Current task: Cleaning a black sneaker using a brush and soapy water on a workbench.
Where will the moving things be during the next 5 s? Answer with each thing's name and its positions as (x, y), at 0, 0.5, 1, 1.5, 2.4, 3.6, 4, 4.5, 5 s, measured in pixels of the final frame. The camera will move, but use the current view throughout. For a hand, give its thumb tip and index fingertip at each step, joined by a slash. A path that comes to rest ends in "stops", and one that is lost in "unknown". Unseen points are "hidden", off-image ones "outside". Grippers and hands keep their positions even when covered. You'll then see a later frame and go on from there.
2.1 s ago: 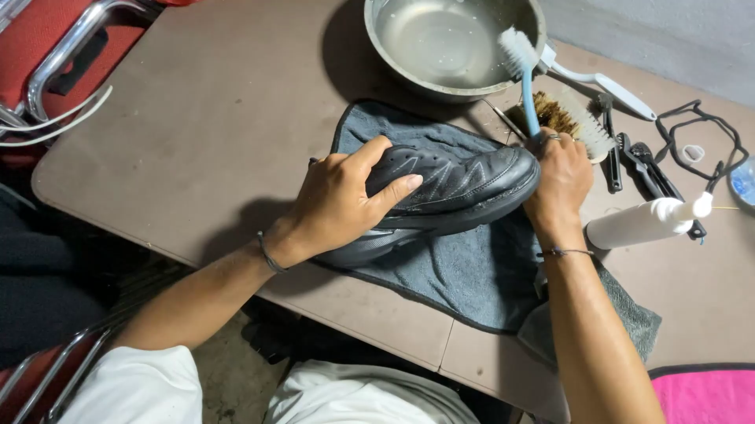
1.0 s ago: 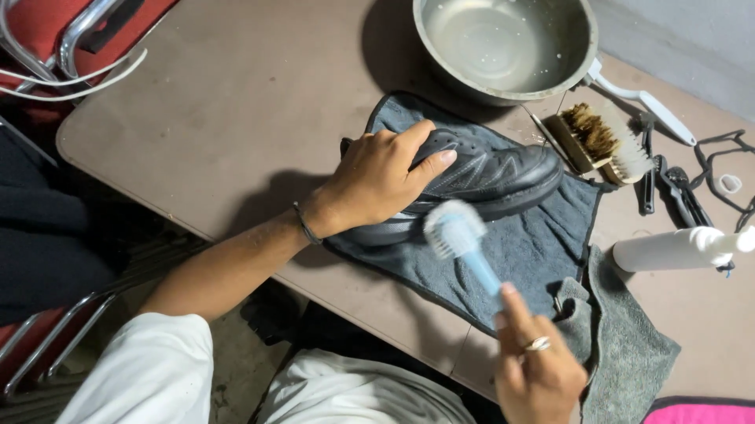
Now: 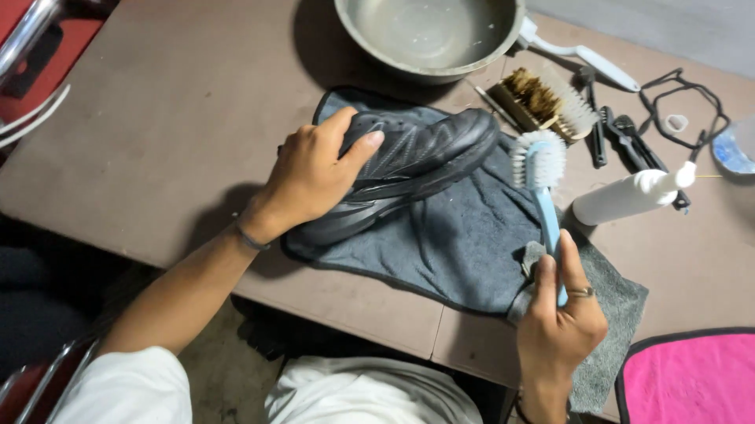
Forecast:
black sneaker: (395, 167) (400, 151) (386, 129) (404, 160) stops
light blue scrub brush with white bristles: (547, 212) (549, 232) (544, 218) (488, 42) (475, 43) (471, 50) (466, 49) outside (494, 7)
left hand: (375, 134)/(341, 146) (354, 96)/(361, 114) (342, 85)/(320, 107) (390, 152)/(373, 144) (389, 156)/(368, 156) stops
right hand: (550, 261)/(571, 238) (553, 284)/(560, 255) (558, 262)/(556, 249) (500, 65)/(509, 53) (490, 30)/(514, 68) (488, 36)/(509, 66) (476, 41)/(495, 75) outside/(508, 18) (507, 12)/(508, 13)

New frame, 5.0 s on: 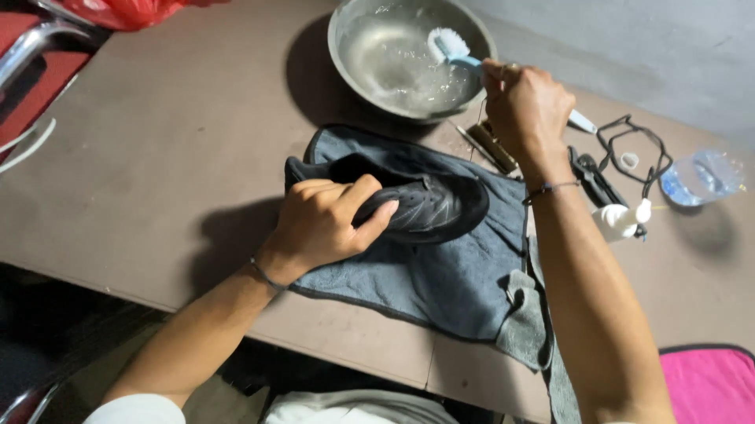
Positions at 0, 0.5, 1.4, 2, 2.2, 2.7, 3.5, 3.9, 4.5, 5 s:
black sneaker: (399, 205) (399, 205) (401, 204) (401, 203) (399, 204) (401, 204) (400, 204) (402, 186) (397, 183) (402, 179)
light blue scrub brush with white bristles: (475, 62) (449, 90) (483, 30) (479, 58) (480, 48) (479, 62) (517, 47) (539, 43) (498, 197) (513, 190)
left hand: (391, 200)/(369, 198) (390, 201)/(368, 201) (389, 199)/(367, 199) (389, 198)/(367, 200) (389, 199)/(367, 201) (390, 199)/(368, 199) (389, 197)/(368, 197) (397, 158)/(374, 154) (395, 169)/(354, 175) (387, 162)/(339, 185)
right hand: (488, 68)/(487, 68) (451, 90)/(452, 89) (495, 39)/(495, 22) (485, 63)/(482, 60) (489, 57)/(485, 48) (485, 68)/(483, 68) (514, 50)/(520, 35) (542, 64)/(544, 55) (517, 213)/(510, 197) (528, 207)/(523, 189)

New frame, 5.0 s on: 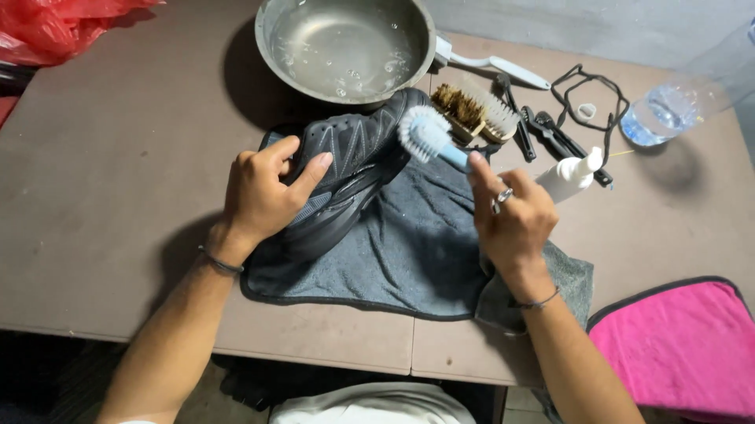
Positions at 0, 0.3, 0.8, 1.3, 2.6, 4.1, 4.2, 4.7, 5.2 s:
black sneaker: (344, 168) (344, 169) (346, 171) (338, 177) (330, 180) (336, 184) (335, 182) (336, 184) (348, 168)
light blue scrub brush with white bristles: (460, 160) (460, 161) (467, 146) (472, 150) (477, 155) (485, 158) (472, 162) (469, 167) (442, 186)
left hand: (325, 154)/(280, 185) (324, 152)/(281, 184) (325, 154)/(284, 181) (309, 163)/(268, 185) (297, 173)/(271, 184) (303, 179)/(283, 187) (304, 179)/(284, 188) (306, 176)/(276, 190) (324, 166)/(288, 197)
right hand: (478, 175)/(469, 158) (476, 178)/(469, 159) (479, 163)/(474, 144) (485, 165)/(482, 147) (487, 167)/(488, 152) (487, 161)/(489, 151) (475, 168)/(475, 159) (474, 174)/(470, 163) (442, 194)/(441, 174)

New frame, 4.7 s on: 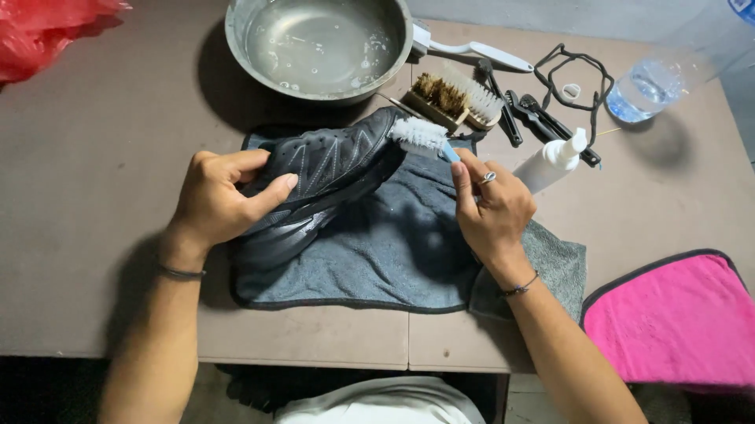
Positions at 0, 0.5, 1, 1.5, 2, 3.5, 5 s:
black sneaker: (319, 184) (329, 167) (336, 165) stops
light blue scrub brush with white bristles: (453, 158) (426, 179) (400, 198) (404, 201) (414, 194) (402, 206) (432, 177)
left hand: (287, 177)/(257, 193) (304, 166)/(269, 200) (307, 177)/(298, 174) (320, 184)/(297, 186) (323, 186)/(301, 191) (327, 173)/(293, 200) (319, 170)/(288, 196)
right hand: (458, 164)/(454, 153) (427, 187)/(425, 167) (403, 203)/(395, 185) (402, 210)/(399, 193) (415, 202)/(411, 186) (401, 215)/(397, 200) (429, 184)/(429, 166)

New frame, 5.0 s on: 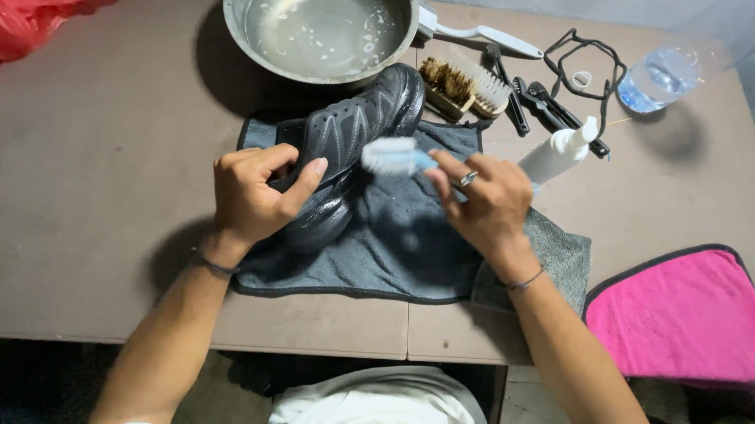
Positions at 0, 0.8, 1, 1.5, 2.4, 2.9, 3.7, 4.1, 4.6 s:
black sneaker: (342, 153) (341, 154) (337, 152) (337, 150) (344, 148) (337, 150) (350, 154) (362, 166) (342, 154)
light blue scrub brush with white bristles: (436, 166) (413, 185) (417, 177) (420, 180) (370, 241) (387, 226) (399, 210) (421, 214) (411, 233)
left hand: (320, 156)/(288, 183) (319, 155)/(289, 182) (309, 151)/(281, 179) (308, 149)/(282, 179) (317, 154)/(290, 182) (298, 142)/(273, 178) (330, 167)/(299, 188) (345, 176)/(322, 189) (324, 158)/(302, 179)
right hand: (433, 172)/(433, 154) (410, 194)/(408, 178) (415, 184)/(414, 167) (421, 188)/(418, 172) (364, 248)/(361, 232) (383, 230)/(374, 211) (395, 220)/(403, 212) (411, 221)/(427, 215) (395, 237)/(415, 232)

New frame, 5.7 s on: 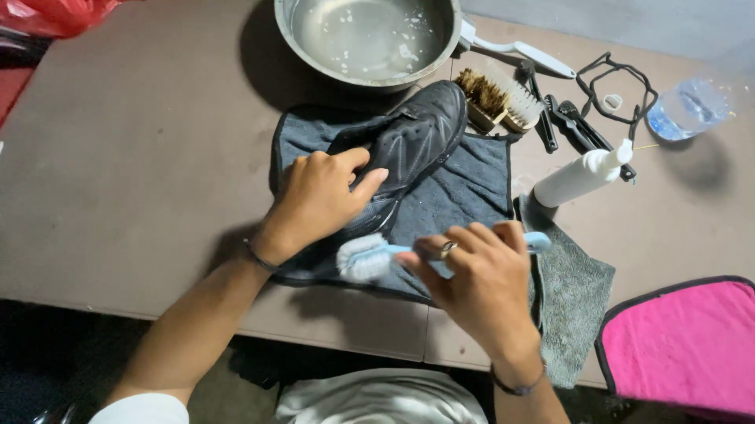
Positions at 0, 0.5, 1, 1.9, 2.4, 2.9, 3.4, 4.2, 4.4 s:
black sneaker: (389, 163) (394, 168) (393, 161) (379, 158) (381, 157) (379, 154) (384, 152) (361, 149) (368, 148)
light blue scrub brush with white bristles: (422, 251) (429, 237) (397, 244) (445, 219) (437, 225) (452, 225) (456, 228) (497, 215) (489, 193)
left hand: (380, 172)/(362, 178) (389, 182)/(376, 166) (391, 172)/(370, 174) (377, 162)/(347, 175) (378, 167)/(351, 181) (375, 162)/(336, 176) (378, 164)/(355, 173) (348, 166)/(318, 179) (345, 167)/(327, 175)
right hand: (403, 253)/(419, 253) (406, 234)/(417, 231) (376, 249)/(384, 238) (437, 216)/(444, 213) (420, 221)/(428, 217) (442, 221)/(448, 222) (447, 226)/(450, 223) (497, 240)/(505, 219) (491, 211)/(491, 194)

